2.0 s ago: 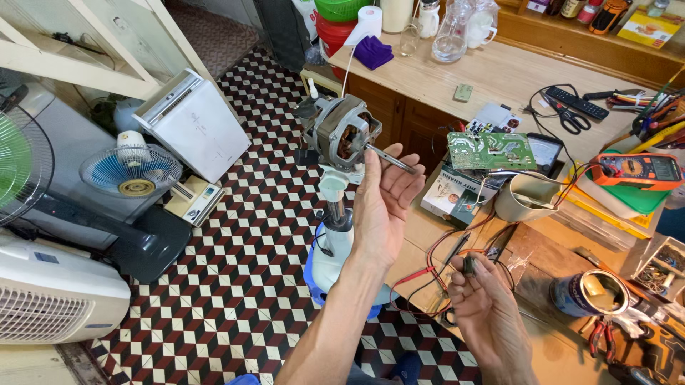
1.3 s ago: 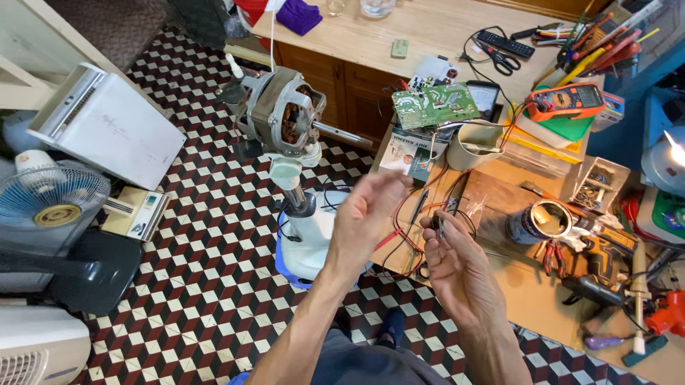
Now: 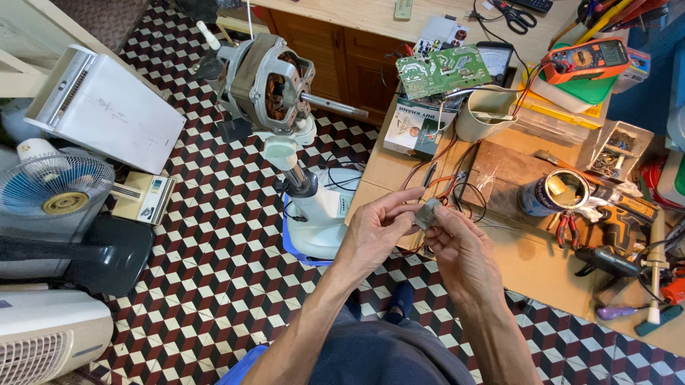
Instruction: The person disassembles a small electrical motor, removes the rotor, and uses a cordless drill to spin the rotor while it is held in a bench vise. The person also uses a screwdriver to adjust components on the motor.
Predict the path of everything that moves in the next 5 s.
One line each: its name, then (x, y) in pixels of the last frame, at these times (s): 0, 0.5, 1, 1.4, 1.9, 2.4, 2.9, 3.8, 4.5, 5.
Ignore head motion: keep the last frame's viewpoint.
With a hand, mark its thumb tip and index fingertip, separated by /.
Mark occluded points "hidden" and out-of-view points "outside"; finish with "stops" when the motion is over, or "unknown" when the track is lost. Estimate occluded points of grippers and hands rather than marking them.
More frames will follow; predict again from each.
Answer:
white pedestal fan with exposed motor: (301, 182) (301, 182) (301, 182) (301, 182) (301, 182) (298, 206) (303, 206) (313, 194) (334, 205) (333, 228)
small gray piece of sandpaper: (426, 214) (412, 211) (394, 206) (396, 199) (433, 101) (378, 137) (378, 136) (377, 136) hidden hidden
left hand: (411, 216)/(421, 190) (398, 215)/(407, 205) (390, 221)/(389, 197) (396, 209)/(400, 196) (369, 167)/(383, 158) (357, 150)/(303, 80) (361, 137)/(331, 72) (344, 147)/(318, 86) (351, 147)/(328, 88) (362, 142)/(345, 81)
right hand: (444, 212)/(436, 210) (429, 209)/(423, 203) (402, 204)/(398, 197) (411, 196)/(408, 168) (433, 104)/(431, 94) (387, 158)/(380, 123) (369, 141)/(364, 131) (383, 119)/(386, 119) (374, 135)/(379, 128) (389, 141)/(381, 132)

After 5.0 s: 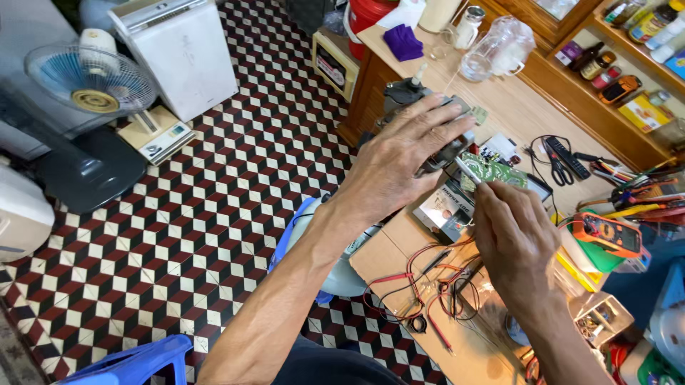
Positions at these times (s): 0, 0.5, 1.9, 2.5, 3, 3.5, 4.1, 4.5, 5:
white pedestal fan with exposed motor: (348, 230) (360, 223) (331, 148) (406, 224) (382, 230) (387, 222) (369, 222) (386, 219) (394, 223)
small gray piece of sandpaper: hidden hidden (500, 176) hidden hidden (518, 334) (541, 360) (529, 350) (528, 349)
left hand: (440, 170)/(469, 117) (433, 159)/(461, 111) (333, 155)/(334, 138) (432, 229)/(446, 221) (415, 245)/(421, 237) (466, 258)/(474, 244) (504, 336)/(497, 334) (508, 333)/(496, 326) (510, 325)/(506, 330)
right hand: (468, 181)/(471, 170) (452, 167)/(458, 163) (502, 177)/(510, 184) (571, 335)/(566, 339) (524, 330)/(519, 333) (524, 334)/(520, 336) (556, 365)/(547, 359) (541, 356)/(529, 343) (540, 354)/(528, 342)

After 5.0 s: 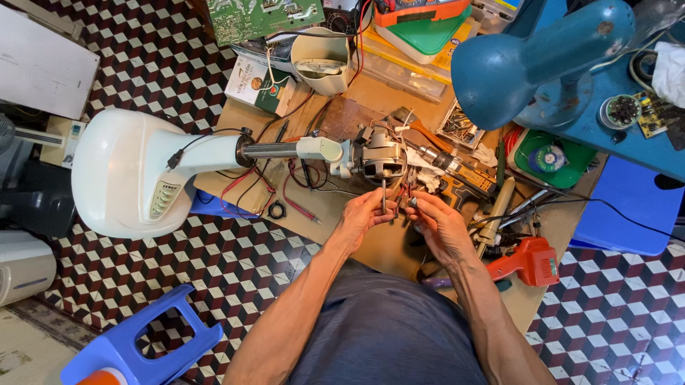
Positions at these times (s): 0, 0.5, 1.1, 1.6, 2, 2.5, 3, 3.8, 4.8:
small gray piece of sandpaper: (412, 203) (412, 211) (413, 218) (422, 218) (415, 221) (405, 208) hidden hidden hidden
left hand: (380, 190)/(392, 193) (387, 202)/(392, 197) (383, 190)/(396, 194) (388, 193)/(392, 194) (386, 196)/(394, 193) (386, 207)/(388, 194) (384, 211)/(380, 190) (384, 210)/(383, 194) (377, 206)/(390, 201)
right hand: (423, 202)/(415, 194) (422, 207)/(415, 201) (421, 210)/(413, 205) (427, 207)/(422, 203) (417, 212)/(414, 209) (410, 199)/(406, 199) (384, 197)/(392, 202) (386, 191)/(396, 203) (383, 188)/(395, 202)

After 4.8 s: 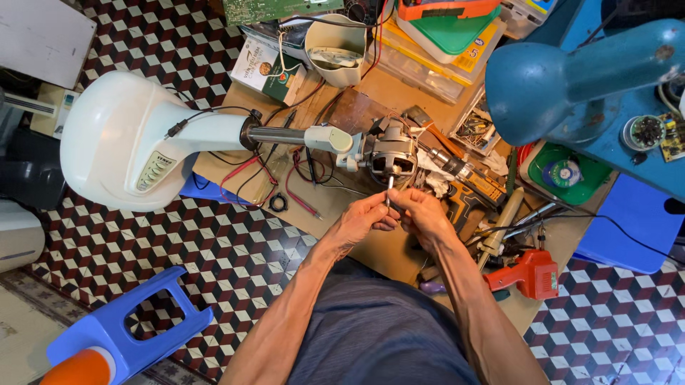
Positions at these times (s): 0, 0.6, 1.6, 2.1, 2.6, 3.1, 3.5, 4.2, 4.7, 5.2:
small gray piece of sandpaper: hidden hidden (454, 213) (473, 201) (439, 188) (437, 184) (407, 180) hidden hidden hidden
left hand: (386, 206)/(400, 201) (393, 208)/(405, 209) (399, 203)/(400, 209) (394, 193)/(400, 198) (401, 196)/(392, 200) (395, 194)/(396, 199) (397, 186)/(406, 193) (401, 193)/(411, 196) (402, 195)/(407, 202) (346, 164)/(335, 123)
right hand: (394, 187)/(405, 203) (398, 193)/(401, 206) (458, 214)/(451, 212) (475, 201)/(474, 198) (441, 193)/(441, 186) (441, 186)/(439, 186) (416, 177)/(412, 187) (414, 164)/(428, 171) (469, 239)/(469, 236) (429, 177)/(426, 179)

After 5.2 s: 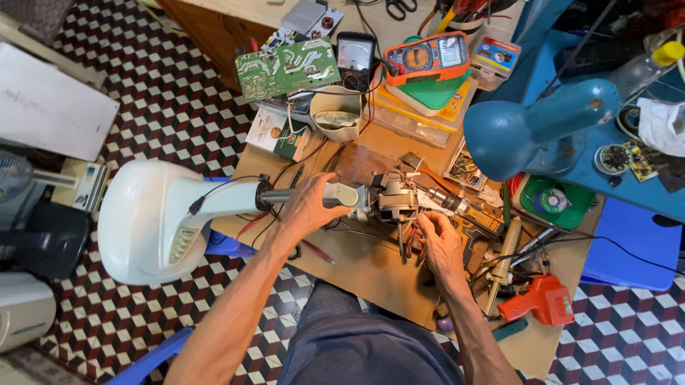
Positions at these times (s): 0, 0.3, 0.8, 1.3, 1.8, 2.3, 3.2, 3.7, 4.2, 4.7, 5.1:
white pedestal fan with exposed motor: (263, 196) (254, 185) (233, 183) (195, 214) (200, 220) (207, 204) (194, 192) (197, 198) (214, 201) stops
left hand: (346, 211)/(331, 175) (324, 208)/(329, 183) (316, 200)/(322, 186) (295, 204)/(289, 175) (289, 214)/(288, 189) (292, 213)/(293, 188) (294, 198)/(289, 171) (295, 202)/(293, 176) (309, 205)/(310, 178) stops
right hand: (423, 216)/(420, 217) (414, 199)/(408, 212) (389, 183)/(392, 199) (385, 163)/(392, 177) (397, 174)/(393, 163) (390, 203)/(381, 190) (370, 170)/(379, 162) (373, 172)/(374, 167) (389, 181)/(396, 173) (393, 200)/(398, 188) (395, 199)/(405, 198)

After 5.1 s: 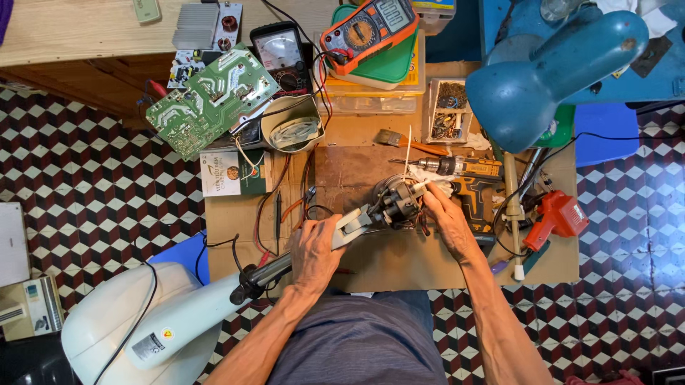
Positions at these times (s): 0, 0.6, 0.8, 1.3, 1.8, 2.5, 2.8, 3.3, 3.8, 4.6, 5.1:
white pedestal fan with exposed motor: (252, 281) (244, 287) (241, 284) (255, 277) (249, 288) (242, 289) (236, 288) (237, 286) (236, 284) (233, 282) (234, 263)
yellow and black cordless drill: (474, 176) (474, 176) (474, 176) (474, 176) (475, 178) (532, 332) (469, 275) (451, 244) (447, 244) (430, 232) (427, 243)
left hand: (345, 244)/(339, 216) (336, 257)/(332, 228) (349, 254)/(341, 211) (399, 231)/(391, 182) (397, 240)/(387, 191) (405, 240)/(390, 180) (405, 235)/(385, 183) (405, 234)/(385, 181) (402, 233)/(382, 181) (397, 234)/(376, 179) (389, 230)/(376, 176)
right hand: (427, 195)/(427, 184) (424, 211)/(419, 196) (424, 209)/(418, 194) (477, 212)/(475, 206) (463, 206)/(477, 202) (486, 323)/(491, 314) (439, 285)/(462, 258) (427, 261)/(454, 236) (423, 264)/(448, 242) (404, 256)/(425, 239) (414, 269)/(416, 241)

